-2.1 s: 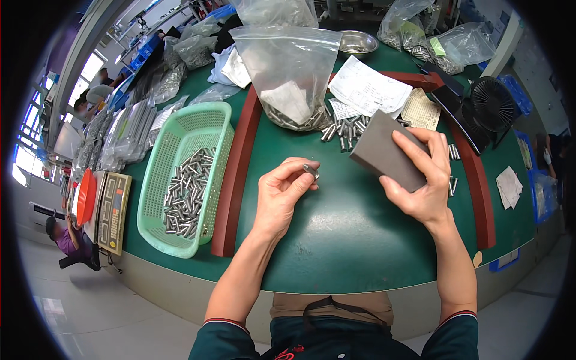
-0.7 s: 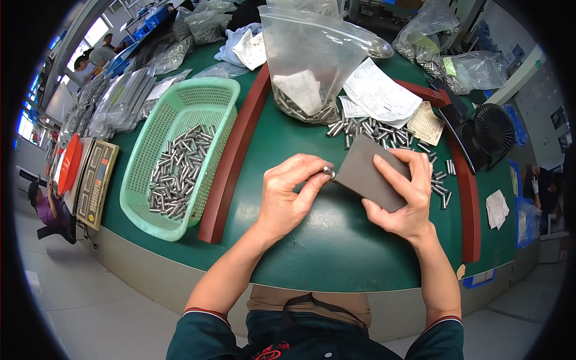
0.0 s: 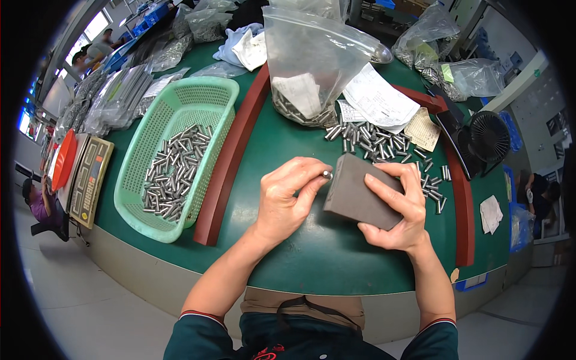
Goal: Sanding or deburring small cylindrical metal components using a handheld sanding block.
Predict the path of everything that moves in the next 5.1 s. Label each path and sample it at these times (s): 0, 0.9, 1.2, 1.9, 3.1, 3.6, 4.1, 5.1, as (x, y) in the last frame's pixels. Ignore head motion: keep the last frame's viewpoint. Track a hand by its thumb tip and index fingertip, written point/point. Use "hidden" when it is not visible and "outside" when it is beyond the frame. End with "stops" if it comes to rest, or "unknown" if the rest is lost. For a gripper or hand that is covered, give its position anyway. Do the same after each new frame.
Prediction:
gray sanding block: (364, 192) (360, 197) (358, 199) (362, 196) (362, 193) (359, 200) (361, 197) (383, 175)
right hand: (361, 223)/(362, 179) (360, 228)/(358, 185) (358, 230)/(355, 187) (362, 228)/(361, 185) (361, 224)/(361, 181) (359, 230)/(358, 186) (359, 226)/(358, 184) (377, 205)/(386, 162)

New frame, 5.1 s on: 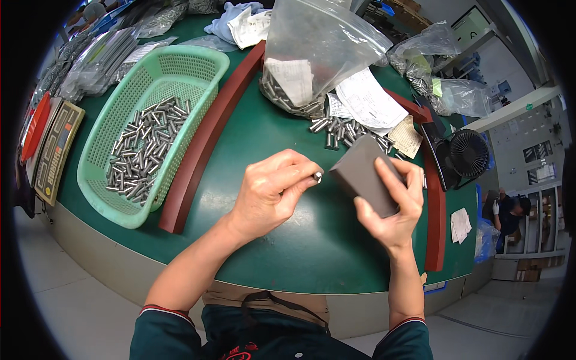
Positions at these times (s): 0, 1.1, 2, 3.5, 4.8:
gray sanding block: (367, 175) (349, 192) (348, 194) (344, 193) (358, 183)
small metal cylinder: (317, 175) (315, 178) (316, 174) (312, 169) (309, 163)
left hand: (306, 179)/(313, 171) (305, 178)/(313, 169) (303, 176)/(312, 166) (305, 177)/(313, 168) (302, 168)/(308, 158)
right hand: (357, 205)/(373, 164) (341, 224)/(347, 180) (342, 228)/(345, 185) (343, 219)/(348, 176) (351, 214)/(360, 170)

